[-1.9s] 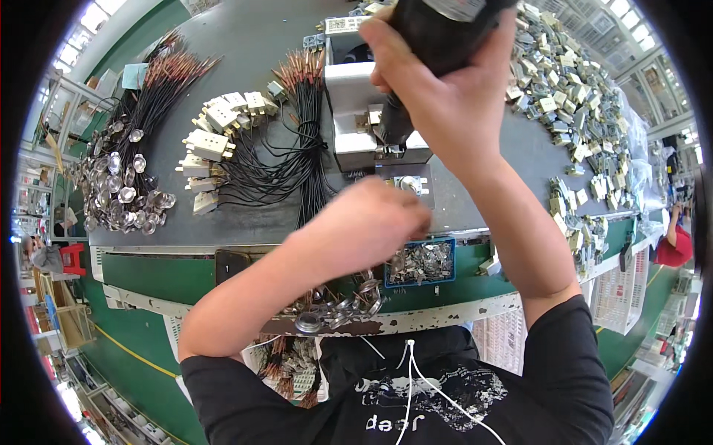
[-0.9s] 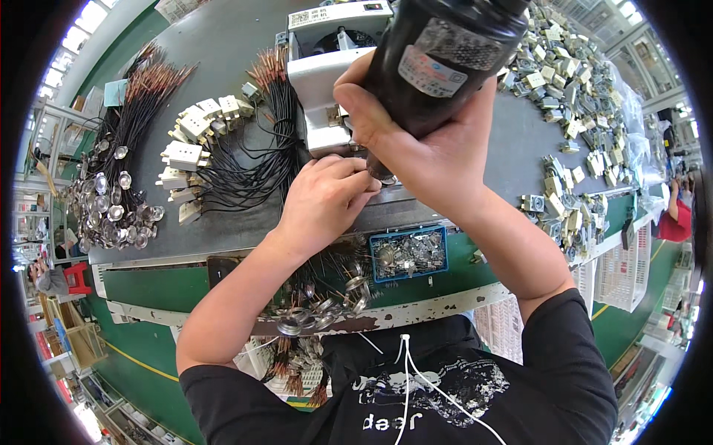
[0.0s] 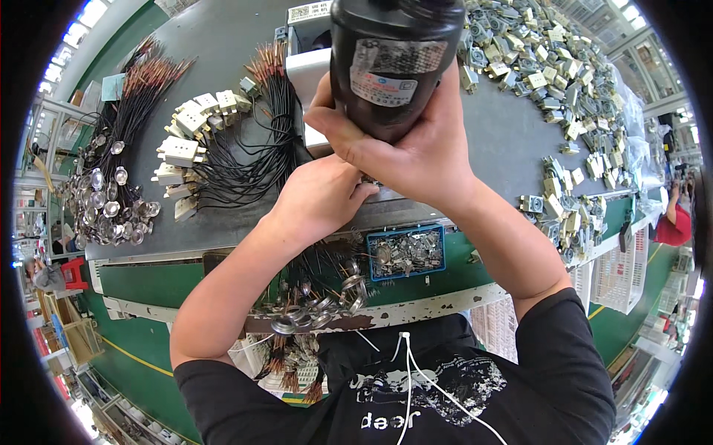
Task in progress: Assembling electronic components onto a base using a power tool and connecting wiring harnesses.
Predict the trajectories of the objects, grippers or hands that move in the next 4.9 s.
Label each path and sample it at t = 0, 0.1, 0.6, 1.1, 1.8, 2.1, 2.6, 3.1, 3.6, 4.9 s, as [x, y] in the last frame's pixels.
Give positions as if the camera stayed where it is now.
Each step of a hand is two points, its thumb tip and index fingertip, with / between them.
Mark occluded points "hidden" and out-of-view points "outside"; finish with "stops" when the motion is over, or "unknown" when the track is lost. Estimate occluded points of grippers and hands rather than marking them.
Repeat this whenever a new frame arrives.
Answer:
black electric screwdriver: [388, 78] [384, 85] [518, 50] [410, 43] stops
white and gray thermostat base: hidden hidden [398, 180] [312, 132] [205, 84] stops
white and gray thermostat base: hidden hidden hidden hidden [463, 105] [465, 130] [384, 171] [389, 174] stops
black wire with metal disc: hidden hidden hidden hidden hidden hidden hidden hidden [280, 251] [396, 217]
left hand: [371, 186]/[360, 169] [372, 182]/[365, 166] [383, 199]/[395, 173] [267, 91]/[270, 58] [309, 198]/[303, 188] [314, 217]/[304, 208] [298, 172]/[297, 162] [274, 228]/[285, 218] [251, 253]/[261, 254] [384, 180]/[382, 172]
right hand: [318, 122]/[340, 71] [315, 127]/[337, 62] [473, 31]/[467, 13] [595, 48]/[621, 27] [466, 118]/[463, 96] [466, 144]/[467, 112] [400, 188]/[389, 171] [370, 248]/[340, 241] [311, 255]/[297, 247] [423, 230]/[424, 221]

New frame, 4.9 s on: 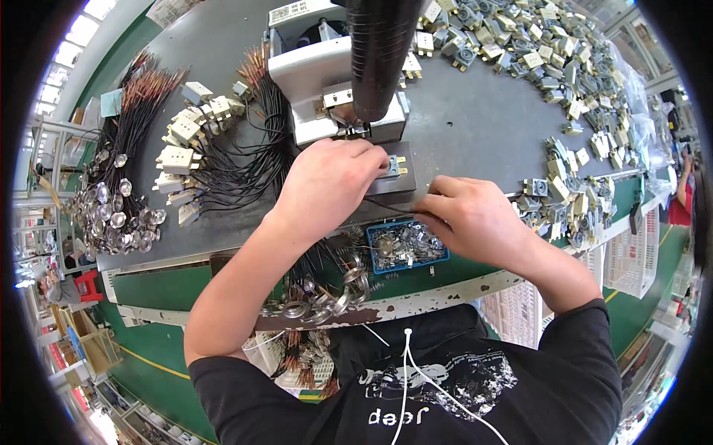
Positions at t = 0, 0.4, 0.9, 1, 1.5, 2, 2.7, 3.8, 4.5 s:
black wire with metal disc: [396, 209] [397, 200] [376, 182] [392, 210] [391, 172] [382, 167] [388, 170] [386, 195] [384, 168]
left hand: [379, 173]/[377, 165] [387, 204]/[388, 185] [359, 202]/[365, 189] [370, 211]/[370, 201] [352, 193]/[348, 181] [350, 191]/[347, 178] [363, 197]/[363, 183] [371, 215]/[348, 208] [378, 181]/[381, 155]
right hand: [423, 221]/[423, 211] [434, 211]/[424, 199] [443, 165]/[434, 143] [443, 150]/[432, 129] [414, 169]/[412, 129] [408, 152]/[399, 131] [402, 139]/[382, 129] [399, 210]/[378, 184] [536, 33]/outside

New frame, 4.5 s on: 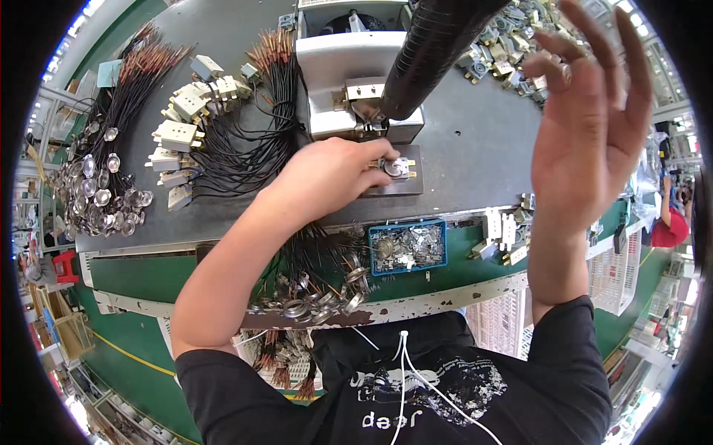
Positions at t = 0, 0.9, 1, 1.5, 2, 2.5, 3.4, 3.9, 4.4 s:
black electric screwdriver: [437, 33] [500, 38] [496, 27] [480, 24] [439, 16] [524, 77] [500, 82] [451, 73] [542, 105]
left hand: [383, 181]/[388, 156] [385, 182]/[386, 158] [385, 182]/[387, 157] [385, 181]/[386, 158] [387, 181]/[389, 157] [386, 181]/[386, 158] [384, 179]/[384, 158] [380, 181]/[383, 155] [406, 249]/[405, 247]
right hand: [573, 67]/[579, 4] outside outside outside outside [481, 41]/[467, 20] [411, 86]/[426, 67] [383, 87]/outside [520, 37]/[510, 6]

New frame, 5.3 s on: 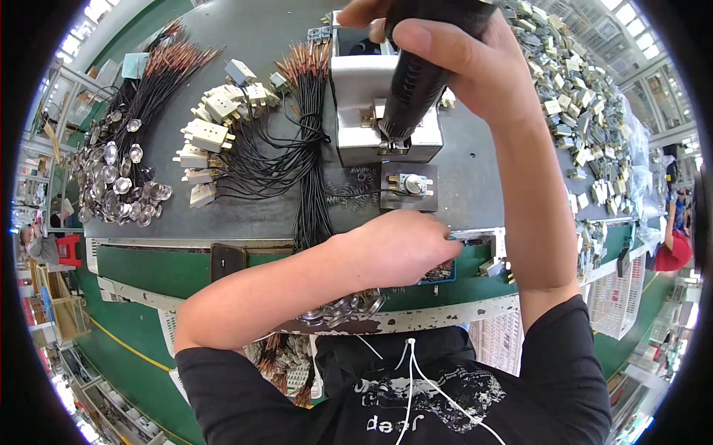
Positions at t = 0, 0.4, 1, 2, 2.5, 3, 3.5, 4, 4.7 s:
black electric screwdriver: [429, 44] [481, 66] [502, 96] [460, 100] [540, 59] [512, 60] stops
white and gray thermostat base: [411, 185] [411, 185] [413, 185] [399, 184] [412, 202] [214, 126] [203, 152] stops
white and gray thermostat base: hidden hidden hidden hidden hidden hidden hidden [500, 135] [399, 182]
left hand: [425, 262]/[430, 254] [380, 182]/[379, 177] [389, 198]/[389, 191] [394, 193]/[383, 174] [399, 215]/[413, 190] [226, 145]/[213, 122] [301, 166]/[310, 154] [332, 187]/[328, 174] [338, 189]/[341, 175]
right hand: [377, 51]/outside [385, 34]/outside [397, 98]/[445, 35] [378, 109]/[398, 83] [484, 41]/[504, 24] [544, 98]/[538, 84] [487, 111]/[499, 99] [499, 152]/[500, 113] [414, 200]/[405, 185]

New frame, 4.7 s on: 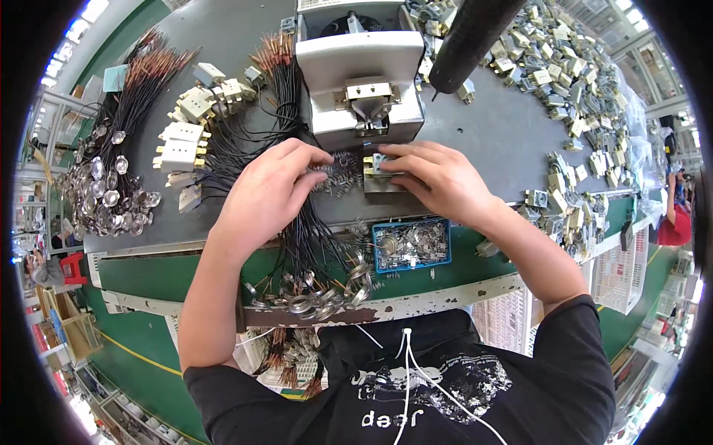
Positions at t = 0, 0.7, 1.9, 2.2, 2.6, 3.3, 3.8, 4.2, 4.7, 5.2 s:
black wire with metal disc: hidden hidden [312, 225] [346, 181] [366, 190] [385, 199] [411, 199] [396, 189] [392, 186] [394, 197]
left hand: [320, 178]/[322, 163] [323, 165]/[330, 132] [274, 149]/[281, 130] [303, 163]/[307, 151] [312, 164]/[312, 149] [381, 170]/[385, 163] [383, 210]/[385, 189] [367, 206]/[370, 197] [356, 207]/[363, 191] [378, 217]/[370, 196]
right hand: [401, 183]/[389, 168] [351, 177]/[331, 166] [368, 254]/[329, 232] [390, 186]/[378, 165] [418, 205]/[406, 182] [414, 235]/[401, 201] [436, 219]/[426, 193] [414, 171]/[402, 141] [404, 196]/[385, 181] [401, 213]/[386, 190]

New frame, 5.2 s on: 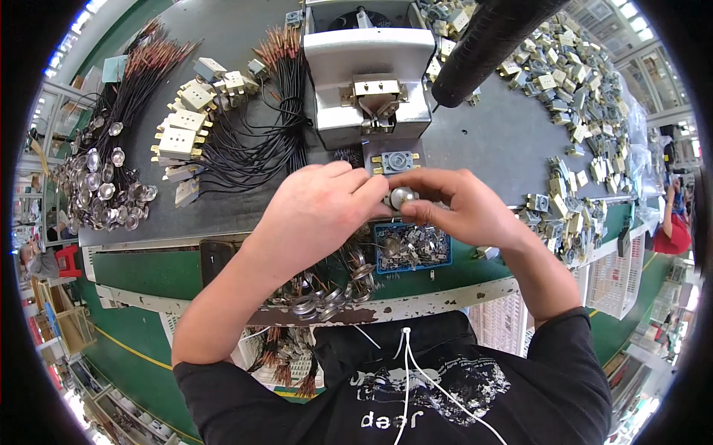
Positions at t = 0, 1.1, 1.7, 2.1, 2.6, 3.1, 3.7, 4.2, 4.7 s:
black electric screwdriver: [496, 28] [552, 74] [496, 26] [466, 11] [487, 24] [480, 19] [526, 78] [517, 88] [499, 83]
black wire with metal disc: [397, 198] [395, 165] stops
left hand: [380, 218]/[373, 196] [383, 176]/[389, 151] [387, 177]/[393, 152] [388, 176]/[390, 154] [388, 178]/[390, 156] [388, 177]/[394, 153] [387, 176]/[391, 151] stops
right hand: [403, 215]/[388, 190] outside outside outside [360, 8]/outside [362, 12]/outside [465, 43]/[461, 26] [452, 63]/outside [427, 69]/[435, 68]

